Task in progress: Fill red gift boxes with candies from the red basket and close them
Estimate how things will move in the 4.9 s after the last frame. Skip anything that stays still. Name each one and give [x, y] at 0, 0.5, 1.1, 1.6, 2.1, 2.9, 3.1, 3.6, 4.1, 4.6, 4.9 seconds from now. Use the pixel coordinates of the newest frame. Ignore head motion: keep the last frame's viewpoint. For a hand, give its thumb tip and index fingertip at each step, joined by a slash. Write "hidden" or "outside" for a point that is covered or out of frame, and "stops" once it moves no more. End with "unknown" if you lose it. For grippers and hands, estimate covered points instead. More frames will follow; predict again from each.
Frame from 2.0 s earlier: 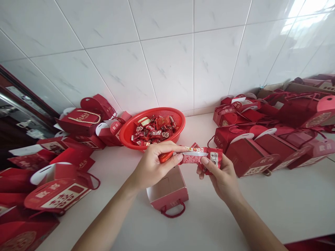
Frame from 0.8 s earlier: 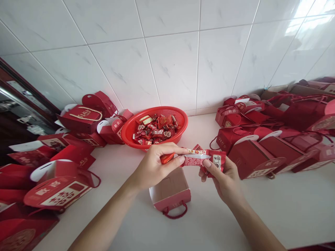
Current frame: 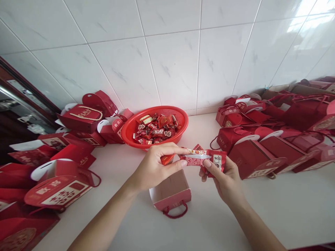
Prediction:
right hand: [205, 160]/[204, 162] [205, 161]/[205, 162] [204, 161]/[204, 162] [204, 161]/[203, 161] [203, 160]/[202, 161] [200, 162]/[200, 161] [201, 162]/[201, 162] [201, 163]/[201, 164] [201, 162]/[199, 162] stops

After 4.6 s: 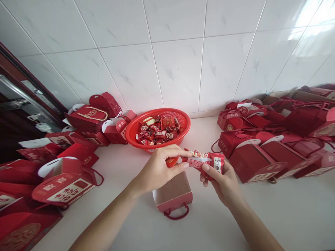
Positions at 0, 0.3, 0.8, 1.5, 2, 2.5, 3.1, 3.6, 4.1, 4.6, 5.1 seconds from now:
small open red gift box with cord handle: [173, 194] [173, 194] [173, 194] [173, 194] [173, 194] [176, 172] [183, 178] stops
small orange-red candy packet: [172, 162] [172, 162] [173, 166] [166, 158] [170, 170] hidden hidden hidden hidden hidden hidden
red and cream patterned candy packet: [199, 159] [199, 160] [198, 163] [199, 150] [198, 152] [199, 152] [201, 151] [199, 154] stops
red candy packet with white label: [217, 164] [216, 164] [214, 166] [218, 155] [217, 157] [218, 158] [222, 158] [221, 162] [220, 163] [217, 162] [217, 162]
left hand: [189, 164]/[195, 154] [189, 163]/[195, 157] [185, 161]/[195, 163] [173, 164]/[184, 141] [169, 177]/[179, 174] [169, 156]/[185, 159] [179, 153]/[186, 147] [197, 159]/[198, 151] [196, 160]/[201, 151] [196, 160]/[203, 154] [195, 160]/[201, 155]
right hand: [203, 164]/[201, 164] [202, 164]/[199, 165] [199, 166]/[196, 166] [202, 155]/[203, 156] [204, 157]/[205, 163] [205, 157]/[206, 163] [206, 156]/[208, 161] [205, 159]/[204, 167] [204, 160]/[203, 167] stops

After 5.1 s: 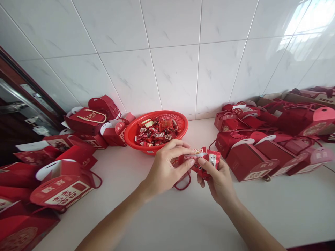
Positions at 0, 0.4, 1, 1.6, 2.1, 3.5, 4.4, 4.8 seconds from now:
red candy packet with white label: [213, 160] [213, 161] [213, 160] [213, 160] [213, 159] [213, 162] [214, 165] [219, 165]
red candy packet with black lettering: [202, 170] [201, 170] [202, 171] [203, 170] [203, 169] [197, 156] [196, 151] [198, 151]
left hand: [192, 159]/[198, 154] [192, 159]/[199, 153] [192, 159]/[200, 155] [192, 160]/[199, 157] [195, 161]/[194, 147] [190, 155]/[192, 160] [188, 152]/[188, 157] [187, 151]/[188, 155]
right hand: [198, 157]/[198, 165] [199, 157]/[199, 166] [200, 157]/[200, 165] [200, 158]/[200, 165] [203, 155]/[203, 166] [202, 160]/[199, 151] [210, 150]/[207, 161] [217, 154]/[211, 158]

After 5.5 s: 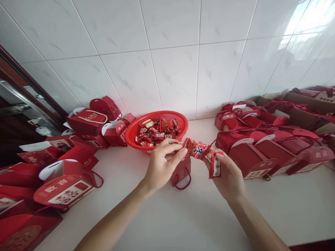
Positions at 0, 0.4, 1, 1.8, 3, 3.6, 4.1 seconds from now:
red candy packet with white label: [216, 166] [207, 161] [208, 164] [193, 152] [197, 155] [199, 156] [198, 159]
small red and white candy packet: hidden hidden hidden [184, 164] [189, 171] stops
red candy packet with black lettering: [196, 149] [196, 151] [196, 161] [195, 164] [202, 171] stops
left hand: [187, 150]/[189, 153] [189, 153]/[191, 154] [196, 168]/[203, 151] [184, 148]/[188, 150] [185, 155]/[192, 152] [191, 164]/[193, 153] [190, 165]/[191, 156]
right hand: [215, 153]/[211, 157] [212, 152]/[203, 149] [206, 151]/[197, 149] [199, 157]/[193, 153] [204, 159]/[199, 159] [205, 159]/[202, 165] [203, 160]/[202, 169]

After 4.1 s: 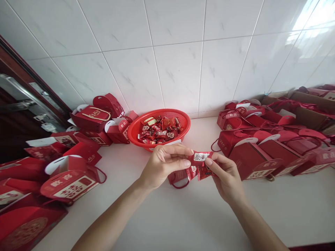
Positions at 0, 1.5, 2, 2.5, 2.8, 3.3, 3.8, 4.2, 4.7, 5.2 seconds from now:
red candy packet with white label: [201, 157] [203, 156] [203, 156] [203, 159] [203, 159] [192, 145] [171, 155] hidden hidden hidden
small red and white candy packet: [192, 172] [191, 173] [191, 174] [190, 175] [191, 175] [195, 164] [200, 157] [195, 160] [168, 150] [177, 154]
red candy packet with black lettering: [205, 172] [206, 176] [205, 177] [206, 179] [206, 178] [209, 170] [213, 166] [208, 169] [210, 169] [210, 165]
left hand: [193, 163]/[194, 154] [193, 156]/[193, 162] [194, 153]/[193, 161] [194, 154]/[193, 162] [193, 154]/[194, 163] [182, 147]/[181, 135] [165, 149]/[174, 153] [191, 158]/[194, 149] [167, 145]/[173, 143] [173, 150]/[181, 150]
right hand: [206, 159]/[205, 167] [205, 162]/[199, 161] [205, 163]/[199, 162] [204, 167]/[198, 164] [204, 167]/[198, 160] [209, 157]/[207, 161] [210, 154]/[211, 155] [206, 160]/[205, 160] [208, 156]/[208, 156] [212, 157]/[211, 153]

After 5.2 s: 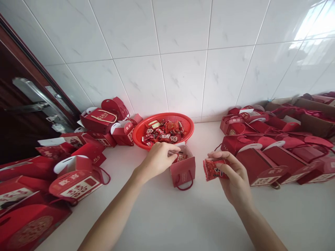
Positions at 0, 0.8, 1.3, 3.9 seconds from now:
small open red gift box with cord handle: [183, 169] [183, 169] [183, 169] [178, 183]
red candy packet with black lettering: [215, 169] [204, 157] [176, 148] hidden
left hand: [177, 154]/[185, 154] [195, 154]/[194, 163] [171, 144]/[174, 139] unknown
right hand: [216, 161]/[215, 157] [210, 164]/[207, 160] [213, 160]/[210, 162] [194, 189]/[183, 185]

